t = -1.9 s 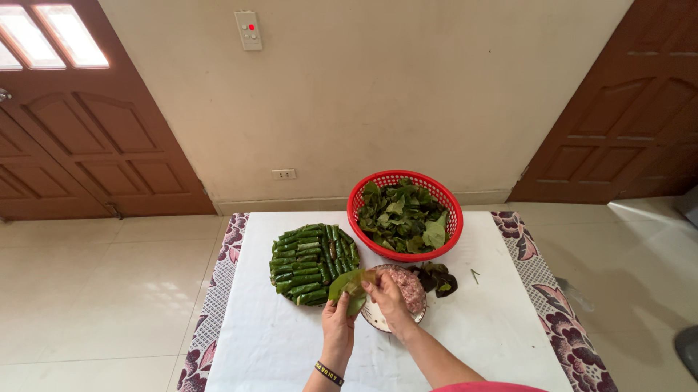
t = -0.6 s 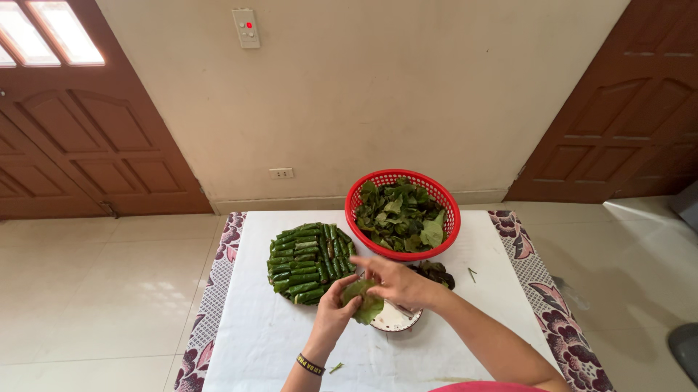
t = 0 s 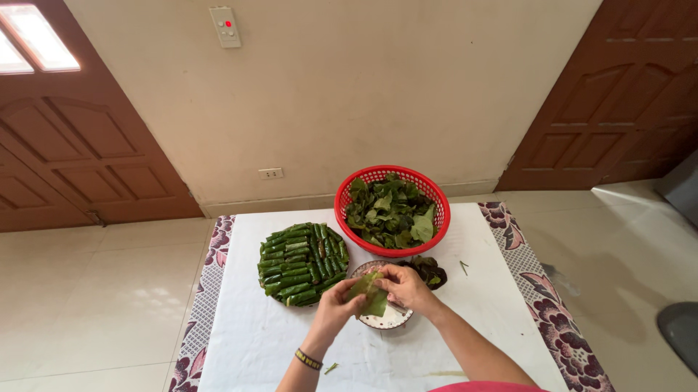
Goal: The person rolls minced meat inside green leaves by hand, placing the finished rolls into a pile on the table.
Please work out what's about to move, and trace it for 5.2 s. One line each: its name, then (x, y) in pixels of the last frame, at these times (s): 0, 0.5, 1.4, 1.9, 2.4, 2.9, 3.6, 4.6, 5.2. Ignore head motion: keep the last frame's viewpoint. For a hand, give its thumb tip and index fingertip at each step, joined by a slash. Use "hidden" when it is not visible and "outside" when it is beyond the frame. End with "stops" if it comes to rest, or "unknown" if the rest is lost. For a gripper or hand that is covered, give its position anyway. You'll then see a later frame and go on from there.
yellowish green wrapping leaf: (370, 294) (343, 291) (355, 314) (359, 315) (359, 315) (338, 308) (334, 304) (356, 299) (373, 299)
metal spoon: (395, 307) (366, 288) (367, 280) (374, 292) (378, 299) (368, 304) (372, 289) (372, 289) hidden
small portion of minced meat: hidden hidden hidden (367, 292) (366, 297) (363, 309) (362, 309) (369, 291) (371, 284)
left hand: (362, 298)/(362, 282) (339, 289)/(341, 291) (352, 312)/(353, 313) (353, 311)/(355, 313) (353, 311)/(353, 311) (333, 305)/(333, 306) (329, 300)/(331, 300) (352, 295)/(352, 287) (365, 288)/(371, 285)
right hand: (376, 281)/(376, 283) (379, 310)/(379, 294) (376, 296)/(372, 281) (390, 308)/(386, 295) (392, 317)/(391, 306) (380, 309)/(374, 302) (368, 310)/(367, 303) (374, 296)/(372, 296) (379, 287)/(375, 276)

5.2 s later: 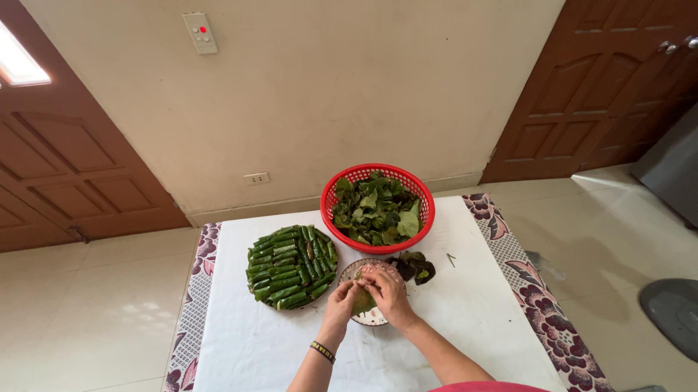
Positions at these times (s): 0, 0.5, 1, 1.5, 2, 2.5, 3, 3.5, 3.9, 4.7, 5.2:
yellowish green wrapping leaf: (363, 297) (367, 299) (367, 300) (368, 298) (367, 301) (369, 298) (372, 292) (383, 280) (372, 279) (369, 288) (353, 289)
left hand: (355, 287)/(361, 283) (357, 285)/(366, 282) (365, 285)/(368, 280) (361, 287)/(363, 279) (365, 289)/(370, 276) (359, 281)/(370, 273) (367, 282)/(372, 271) (366, 286)/(369, 276) (369, 285)/(364, 284) (365, 289)/(364, 288) (352, 292)/(352, 287)
right hand: (368, 285)/(364, 274) (372, 283)/(371, 278) (369, 286)/(363, 276) (377, 285)/(373, 274) (375, 290)/(368, 280) (383, 285)/(373, 277) (381, 286)/(372, 273) (381, 283)/(378, 274) (376, 286)/(372, 279) (371, 290)/(371, 286) (363, 291)/(362, 290)

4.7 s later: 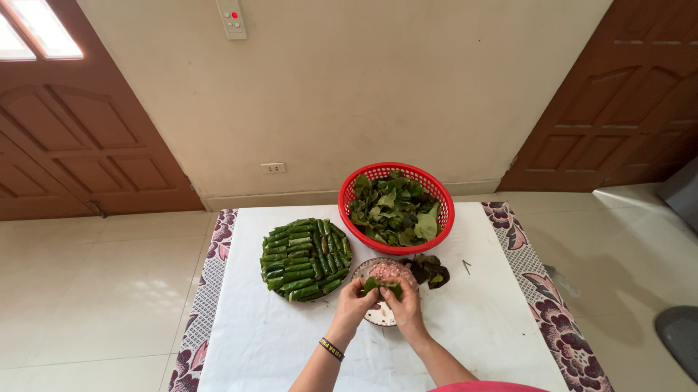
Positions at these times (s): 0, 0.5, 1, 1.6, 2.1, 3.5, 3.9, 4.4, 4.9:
yellowish green wrapping leaf: (382, 286) (366, 287) (343, 263) hidden hidden hidden hidden hidden hidden
small green leaf: hidden hidden hidden hidden hidden hidden (385, 202) (395, 198) (389, 230)
left hand: (378, 287)/(377, 286) (365, 289)/(365, 285) (301, 282)/(300, 275) (290, 282)/(291, 276) (316, 282)/(312, 268) (319, 273)/(313, 254) (321, 281)/(324, 256) (341, 273)/(340, 253) (378, 260)/(373, 241)
right hand: (384, 289)/(384, 285) (375, 289)/(374, 288) (333, 262)/(336, 260) (321, 275)/(320, 267) (327, 272)/(323, 264) (328, 269)/(323, 258) (388, 218)/(383, 213) (404, 194)/(401, 192) (395, 234)/(394, 215)

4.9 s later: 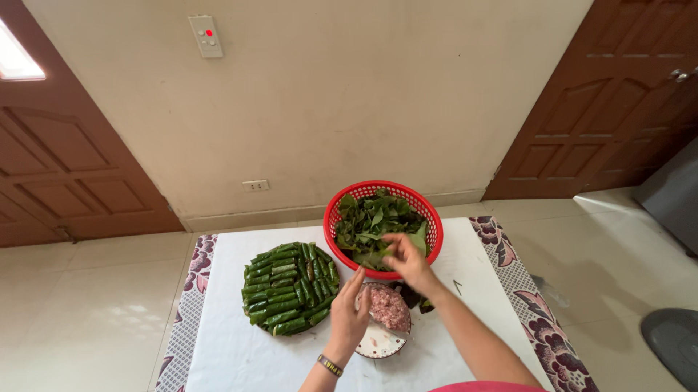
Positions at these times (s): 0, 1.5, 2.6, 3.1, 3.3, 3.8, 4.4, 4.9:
small green leaf: (377, 256) (374, 318) (332, 351) (337, 351) (337, 344) (332, 352) (320, 370) (320, 370)
large green leaf: hidden hidden hidden hidden hidden (365, 236) (390, 229) (374, 295)
left hand: (367, 291)/(361, 270) (370, 314)/(371, 308) (326, 332)/(326, 333) (330, 340)/(321, 322) (332, 335)/(325, 322) (334, 327)/(331, 315) (342, 313)/(340, 302) (362, 301)/(365, 289)
right hand: (384, 261)/(382, 240) (376, 318)/(376, 311) (337, 337)/(331, 318) (386, 239)/(381, 232) (377, 233)/(370, 219) (369, 230)/(365, 220) (411, 219)/(407, 216) (392, 274)/(390, 268)

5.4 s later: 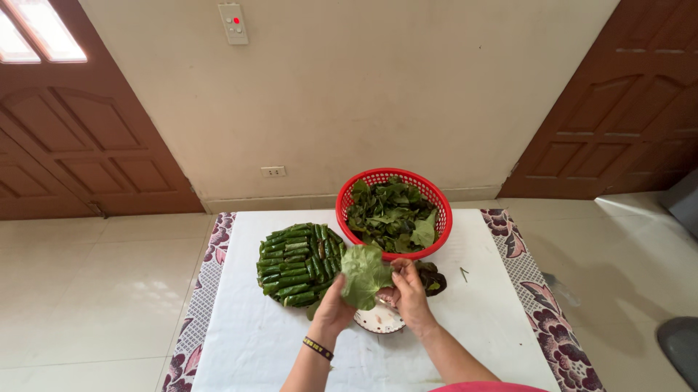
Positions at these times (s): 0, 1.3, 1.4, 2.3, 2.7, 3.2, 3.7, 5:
small green leaf: (313, 311) (313, 311) (313, 311) hidden hidden (330, 328) (328, 304) (313, 299)
large green leaf: (365, 275) (350, 290) (353, 295) (346, 308) (341, 308) (314, 302) (309, 308) (325, 298)
left hand: (343, 276)/(355, 269) (349, 281)/(355, 276) (352, 285)/(356, 277) (339, 283)/(348, 289) (340, 300)/(336, 282) (305, 291)/(308, 293) (303, 299)/(303, 299) (324, 297)/(326, 290)
right hand: (394, 272)/(392, 263) (408, 243)/(430, 210) (394, 247)/(401, 240) (362, 297)/(350, 288) (347, 286)/(343, 290) (345, 309)/(340, 303) (345, 292)/(343, 289) (337, 292)/(336, 287)

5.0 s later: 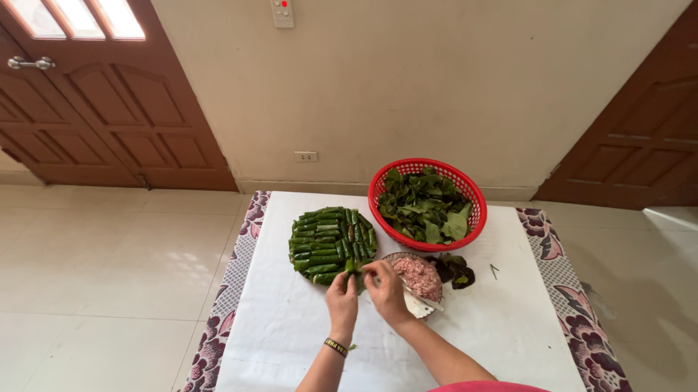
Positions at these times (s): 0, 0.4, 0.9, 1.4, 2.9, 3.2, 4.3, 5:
metal spoon: (420, 297) (420, 297) hidden hidden (406, 263) (404, 264) (430, 283) (436, 293)
small green leaf: (352, 269) (375, 270) (381, 271) (384, 273) (375, 298) stops
large green leaf: (353, 279) (375, 283) (381, 279) (384, 281) (375, 306) stops
left hand: (352, 278)/(354, 272) (367, 271)/(374, 268) (372, 268)/(378, 264) (376, 268)/(379, 264) (370, 293)/(372, 291) stops
right hand: (366, 274)/(365, 269) (380, 268)/(381, 257) (389, 267)/(390, 267) (396, 276)/(398, 271) (416, 298)/(413, 274) (403, 304)/(409, 277) (437, 320)/(433, 297) (438, 321)/(434, 304)

